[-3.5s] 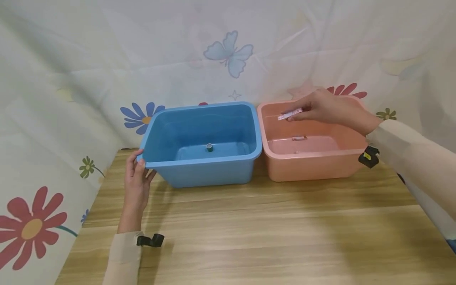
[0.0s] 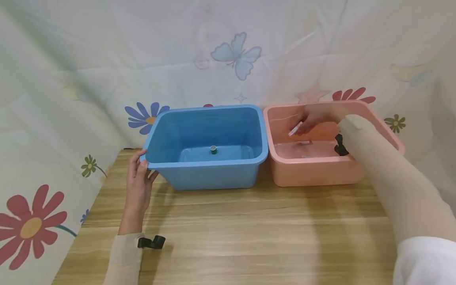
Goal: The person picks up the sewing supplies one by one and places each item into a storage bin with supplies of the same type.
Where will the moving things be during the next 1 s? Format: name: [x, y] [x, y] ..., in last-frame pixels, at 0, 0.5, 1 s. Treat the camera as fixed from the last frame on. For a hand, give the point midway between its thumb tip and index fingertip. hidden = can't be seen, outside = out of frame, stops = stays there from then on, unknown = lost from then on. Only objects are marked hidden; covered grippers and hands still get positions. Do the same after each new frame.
small pink and white needle case: [296, 128] [281, 154] [281, 154]
right hand: [287, 132] [288, 132] [291, 118]

